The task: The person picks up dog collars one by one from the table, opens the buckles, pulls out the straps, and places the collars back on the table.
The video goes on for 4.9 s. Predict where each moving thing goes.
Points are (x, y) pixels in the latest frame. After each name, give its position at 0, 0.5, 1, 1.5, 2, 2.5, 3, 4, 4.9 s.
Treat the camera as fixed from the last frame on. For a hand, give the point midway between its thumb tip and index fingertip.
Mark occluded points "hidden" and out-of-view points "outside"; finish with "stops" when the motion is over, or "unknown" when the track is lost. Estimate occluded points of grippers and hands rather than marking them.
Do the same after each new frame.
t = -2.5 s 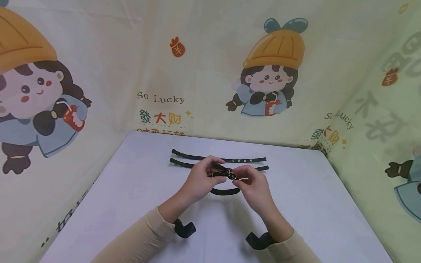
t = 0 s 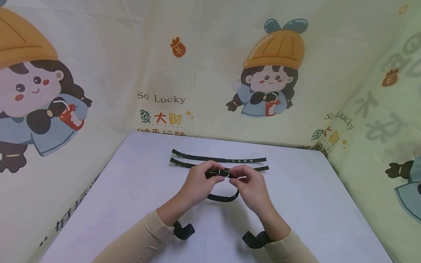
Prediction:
black dog collar with metal buckle: (221, 199) (219, 201) (217, 201) (216, 198) (215, 193) (216, 190) (217, 186) (219, 180) (219, 179)
left hand: (224, 175) (220, 171) (216, 166) (207, 164) (196, 160) (187, 161) (183, 160) (173, 162) (170, 167)
right hand: (230, 177) (232, 176) (236, 173) (242, 171) (250, 170) (257, 169) (261, 169) (266, 170) (266, 174)

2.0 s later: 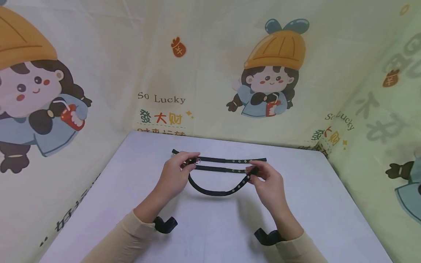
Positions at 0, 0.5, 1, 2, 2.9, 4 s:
black dog collar with metal buckle: (216, 194) (216, 191) (217, 187) (219, 181) stops
left hand: (196, 160) (188, 161) (183, 160) (174, 162) (170, 167) (169, 169)
right hand: (250, 171) (257, 169) (261, 170) (266, 170) (266, 174) (270, 180)

